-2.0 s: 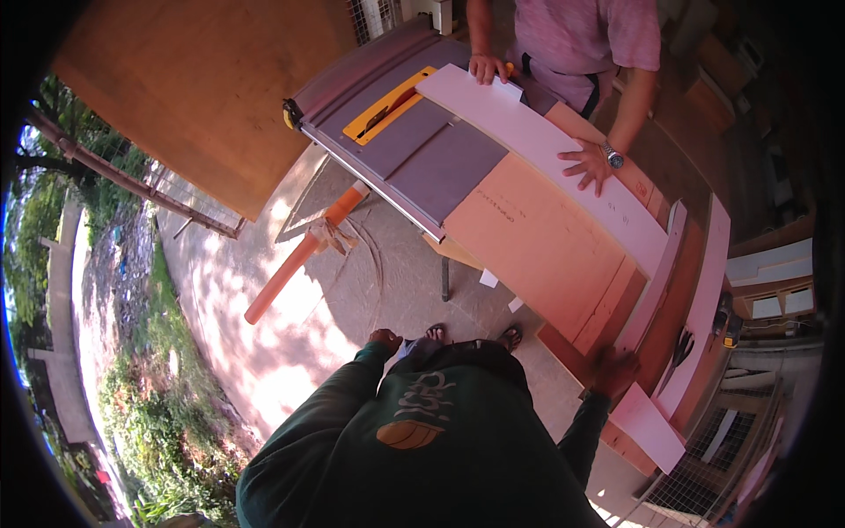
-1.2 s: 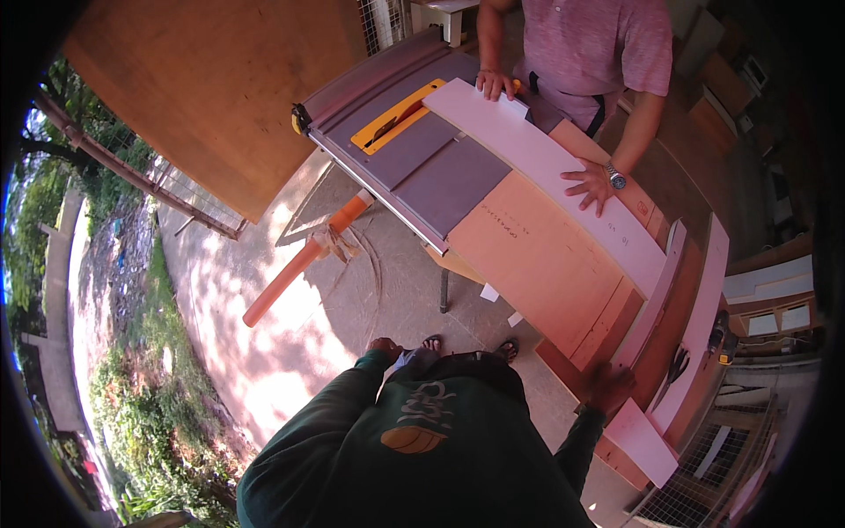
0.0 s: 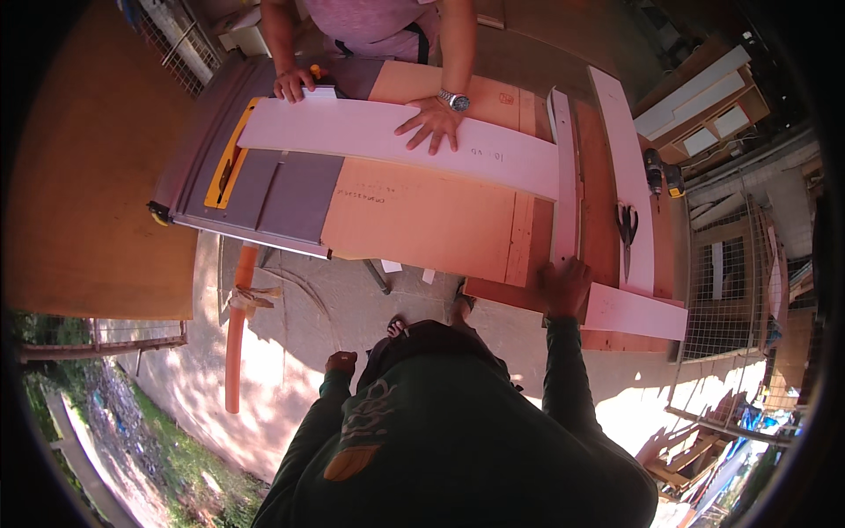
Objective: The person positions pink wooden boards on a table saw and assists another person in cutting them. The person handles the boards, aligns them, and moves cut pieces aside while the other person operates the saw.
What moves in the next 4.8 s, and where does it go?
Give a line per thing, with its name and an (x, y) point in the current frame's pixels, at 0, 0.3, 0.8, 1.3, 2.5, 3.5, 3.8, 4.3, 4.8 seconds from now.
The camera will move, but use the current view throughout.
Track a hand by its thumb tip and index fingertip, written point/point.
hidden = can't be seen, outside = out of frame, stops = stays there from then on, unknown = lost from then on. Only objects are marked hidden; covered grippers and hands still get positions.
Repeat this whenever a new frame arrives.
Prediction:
left hand: (352, 356)/(352, 360) (351, 356)/(350, 362) (354, 355)/(351, 358) (354, 354)/(350, 358) (350, 353)/(349, 358) (349, 355)/(346, 357) (344, 353)/(341, 354) (333, 332)/(334, 348) (331, 320)/(336, 334)
right hand: (549, 265)/(571, 259) (548, 265)/(569, 261) (549, 266)/(574, 259) (550, 265)/(574, 255) (549, 265)/(574, 256) (550, 268)/(577, 260) (586, 270)/(609, 259) (617, 255)/(629, 245) (603, 250)/(614, 239)

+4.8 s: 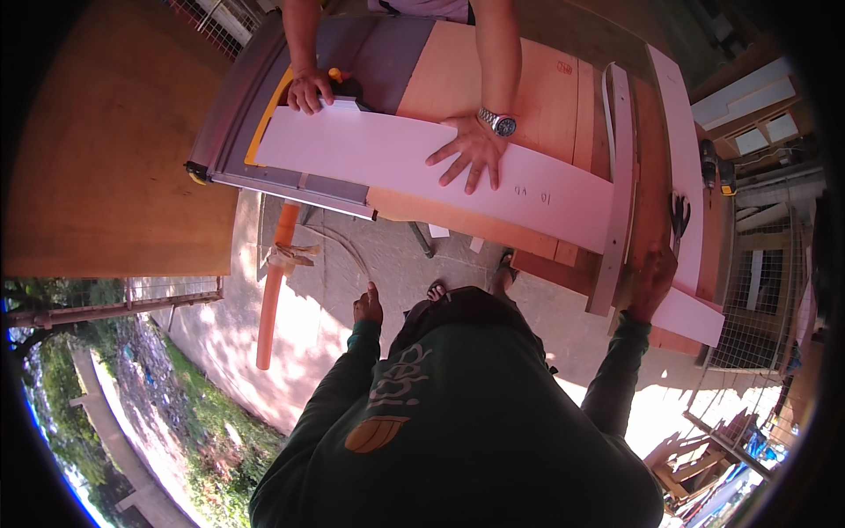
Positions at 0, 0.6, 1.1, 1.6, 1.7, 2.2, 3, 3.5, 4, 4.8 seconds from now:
wide pink board with handwritten numbers: (440, 162) (440, 162) (414, 196) (411, 200) (411, 200) (405, 213) (431, 249) (441, 259) (509, 292) (702, 387)
left hand: (370, 283)/(374, 297) (355, 256)/(372, 258) (373, 218)/(394, 222) (400, 221)/(408, 221) (400, 224)/(409, 224) (396, 238)/(406, 234) (375, 281)/(375, 268) (357, 315)/(355, 288) (482, 348)/(490, 318) (661, 400)/(664, 389)
right hand: (651, 249)/(664, 238) (604, 236)/(629, 220) (573, 232)/(602, 204) (567, 220)/(583, 200) (566, 222)/(582, 202) (561, 235)/(581, 211) (574, 233)/(585, 221) (584, 234)/(606, 221) (666, 359)/(656, 381) (651, 471)/(628, 478)

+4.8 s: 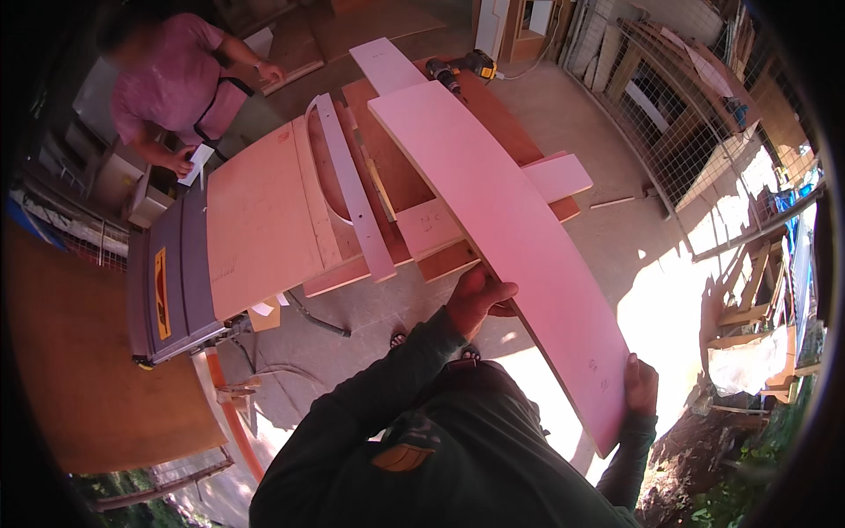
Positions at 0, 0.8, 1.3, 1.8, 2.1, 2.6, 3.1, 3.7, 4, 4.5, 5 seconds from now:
wide pink board with handwritten numbers: (522, 231) (629, 223) (659, 214) (648, 212) (650, 201) (646, 171) (636, 136) (592, 100) (556, 98) (487, 111) (478, 126)
black and yellow cordless drill: (458, 71) (464, 67) (452, 75) (461, 78) (510, 74) (477, 102) (446, 130) (467, 112) stops
left hand: (512, 287)/(514, 274) (482, 92)/(467, 78) (458, 81)/(454, 62) (471, 73)/(468, 60) (517, 68)/(512, 58) (490, 94)/(474, 100) (455, 123)/(434, 122) (502, 120)/(476, 110) (547, 244)/(539, 236) (511, 342)/(493, 342) (394, 412)/(388, 410)
right hand: (637, 351)/(626, 378) (638, 367)/(610, 374) (663, 309)/(642, 321) (665, 288)/(646, 303) (669, 275)/(653, 291) (680, 228)/(668, 244) (675, 196)/(665, 213) (651, 154)/(655, 174) (622, 149)/(629, 169) (561, 150)/(563, 167) (542, 175)/(540, 180)

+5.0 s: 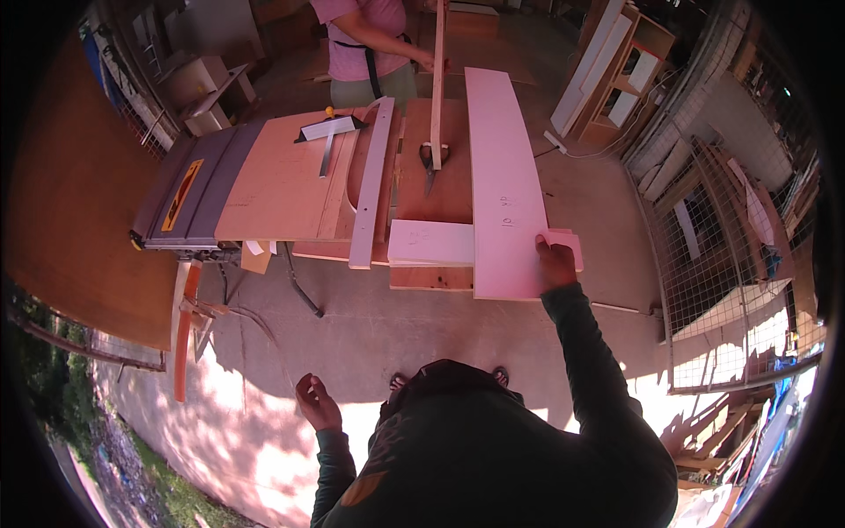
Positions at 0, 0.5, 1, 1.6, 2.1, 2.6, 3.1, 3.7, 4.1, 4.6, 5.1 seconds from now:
wide pink board with handwritten numbers: (504, 172) (466, 169) (461, 181) (458, 174) stops
left hand: (314, 378)/(311, 376) (297, 359)/(300, 359) (286, 365)/(291, 365) (303, 375)/(307, 376) (308, 358)/(307, 352) (299, 342)/(302, 339) (280, 316)/(278, 323) (302, 352)/(306, 353) (296, 391)/(299, 395) (322, 429)/(325, 431) (304, 385)/(308, 382)
right hand: (539, 235)/(538, 241) (496, 227)/(496, 242) (488, 232)/(495, 251) (497, 250)/(517, 257) (483, 236)/(494, 235) (402, 180)/(409, 183) (403, 210)/(408, 210) (389, 212)/(391, 207) (380, 165)/(380, 154) (394, 204)/(403, 218) (376, 235)/(377, 234)

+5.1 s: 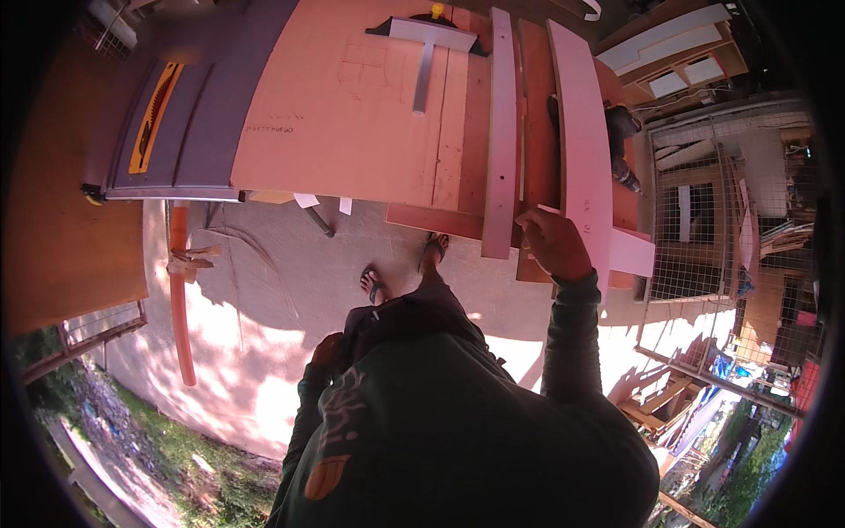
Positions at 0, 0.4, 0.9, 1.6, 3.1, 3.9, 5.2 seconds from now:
left hand: (342, 342)/(343, 335) (333, 349)/(335, 343) (317, 319)/(316, 313) (324, 317)/(324, 315) (324, 330)/(326, 332) (334, 328)/(335, 336) (339, 327)/(339, 323)
right hand: (531, 228)/(523, 220) (533, 213)/(528, 209) (542, 190)/(535, 184) (519, 196)/(513, 189) (514, 199)/(509, 193) (606, 506)/(633, 521) (545, 276)/(523, 209)

